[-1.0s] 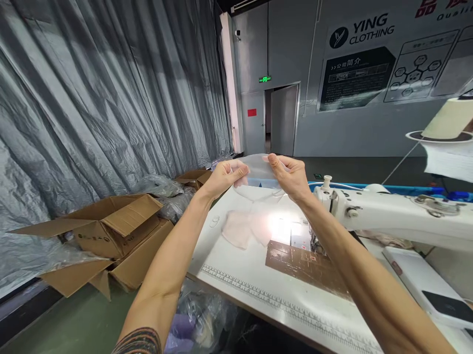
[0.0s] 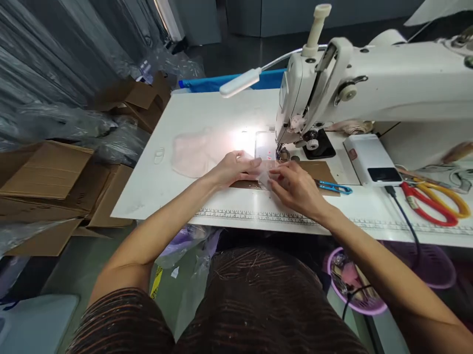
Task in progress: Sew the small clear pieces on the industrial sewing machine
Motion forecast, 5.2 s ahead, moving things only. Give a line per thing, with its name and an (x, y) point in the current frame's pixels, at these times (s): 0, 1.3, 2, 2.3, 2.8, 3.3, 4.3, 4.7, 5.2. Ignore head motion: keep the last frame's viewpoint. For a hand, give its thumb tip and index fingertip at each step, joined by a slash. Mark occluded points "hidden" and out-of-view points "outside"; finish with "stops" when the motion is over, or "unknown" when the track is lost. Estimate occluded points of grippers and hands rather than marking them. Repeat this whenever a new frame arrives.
small clear mesh piece: (265, 174) (258, 165) (263, 175) (261, 174) (263, 174) (265, 174) (268, 172) (269, 174) (273, 179)
left hand: (262, 161)/(250, 154) (258, 159)/(257, 149) (262, 173)/(263, 173) (261, 174)/(260, 176) (261, 174)/(263, 175) (264, 171)/(261, 175) (263, 171)/(260, 175) (260, 180)/(249, 189) (261, 178)/(260, 175)
right hand: (270, 182)/(270, 174) (262, 173)/(263, 175) (265, 173)/(267, 178) (260, 173)/(264, 177) (263, 170)/(267, 177) (257, 182)/(264, 171) (274, 162)/(273, 170) (293, 203)/(283, 194) (288, 182)/(287, 171)

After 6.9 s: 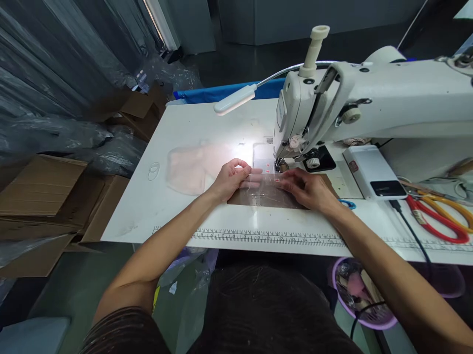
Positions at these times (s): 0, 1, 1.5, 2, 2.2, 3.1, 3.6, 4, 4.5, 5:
left hand: (258, 168)/(248, 171) (262, 188)/(263, 176) (257, 186)/(248, 165) (250, 182)/(243, 163) (250, 183)/(244, 164) (263, 213)/(263, 216) (265, 216)/(264, 219) (265, 216)/(267, 214) (271, 186)/(271, 178) (272, 180)/(276, 170)
right hand: (282, 183)/(284, 182) (272, 175)/(267, 178) (283, 194)/(270, 186) (284, 188)/(270, 183) (282, 191)/(268, 189) (284, 190)/(271, 187) (285, 190)/(271, 187) (285, 200)/(271, 198) (286, 196)/(272, 194) (287, 190)/(273, 185)

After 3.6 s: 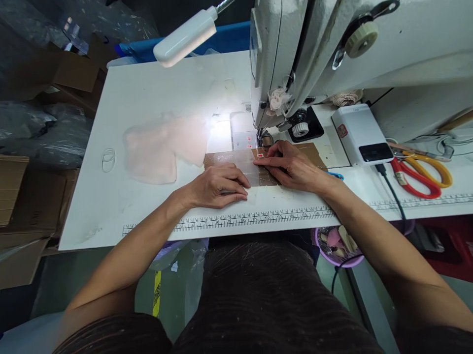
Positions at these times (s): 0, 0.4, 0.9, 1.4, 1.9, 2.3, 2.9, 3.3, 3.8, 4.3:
small clear mesh piece: (242, 167) (240, 167) (246, 168) (248, 162) (249, 162) (249, 160) (251, 165) (252, 165) (250, 154) (252, 154)
left hand: (247, 199)/(247, 202) (247, 200)/(249, 196) (252, 164)/(252, 155) (253, 157)/(258, 144) (253, 156)/(259, 144) (255, 156)/(256, 144) (254, 160)/(253, 162) (253, 166)/(255, 158) (253, 158)/(253, 147) (253, 170)/(256, 168)
right hand: (268, 167)/(252, 165) (269, 178)/(254, 177) (269, 173)/(254, 173) (270, 167)/(254, 163) (270, 165)/(255, 163) (269, 167)/(254, 163) (271, 167)/(254, 163) (269, 166)/(254, 159) (271, 163)/(258, 153) (280, 150)/(270, 153)

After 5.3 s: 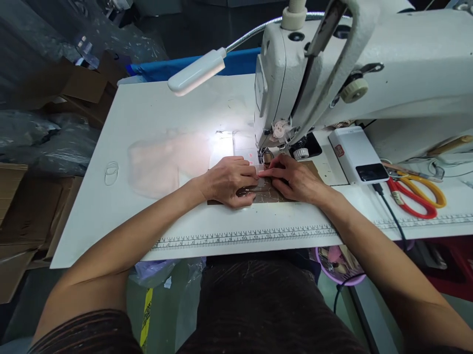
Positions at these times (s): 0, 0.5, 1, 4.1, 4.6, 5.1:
small clear mesh piece: (253, 169) (250, 164) (249, 158) (237, 114) (230, 128) (216, 129)
left hand: (255, 194)/(256, 189) (253, 192)/(257, 179) (253, 189)/(258, 170) (202, 102)/(208, 95) (214, 131)/(213, 132) (221, 124)/(221, 115)

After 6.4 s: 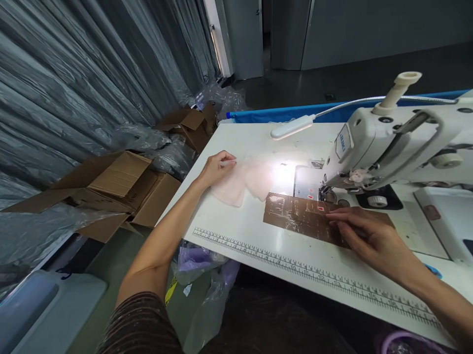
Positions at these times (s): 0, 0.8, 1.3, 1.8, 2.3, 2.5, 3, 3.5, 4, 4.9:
small clear mesh piece: (231, 175) (309, 214) (309, 208) (306, 205) (311, 207) (314, 209) (316, 208) (320, 206) (309, 213) (305, 212)
left hand: (236, 164)/(235, 164) (300, 214)/(309, 194) (305, 193)/(298, 190) (300, 185)/(294, 181) (297, 176)/(289, 181) (302, 181)/(289, 186) (302, 191)/(303, 190) unknown
right hand: (338, 226)/(325, 220) (327, 247)/(319, 240) (326, 207)/(326, 210) (329, 203)/(331, 207) (342, 192)/(340, 203) (345, 202)/(341, 212) (342, 203)/(348, 215) (341, 220)/(344, 214) (327, 215)/(317, 209) (333, 218)/(317, 213)

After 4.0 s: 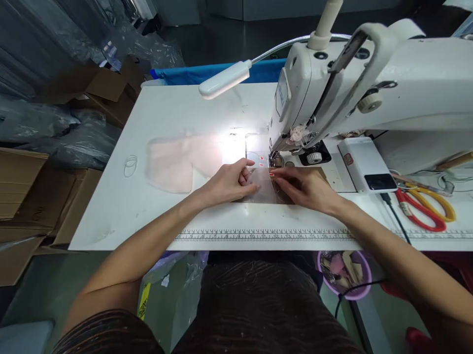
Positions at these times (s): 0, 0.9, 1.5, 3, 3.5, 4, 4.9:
small clear mesh piece: (260, 184) (257, 184) (256, 185) (260, 180) (262, 182) (263, 183) (266, 176)
left hand: (263, 186)/(258, 170) (252, 175)/(246, 162) (251, 175)/(246, 162) (265, 178)/(272, 163) (267, 177)/(269, 168) (264, 185)/(268, 180) (265, 186)/(267, 183)
right hand: (275, 183)/(267, 178) (281, 184)/(267, 182) (282, 193)/(266, 192) (280, 186)/(267, 182) (282, 187)/(267, 182) (281, 185)/(267, 177) (292, 174)/(280, 169)

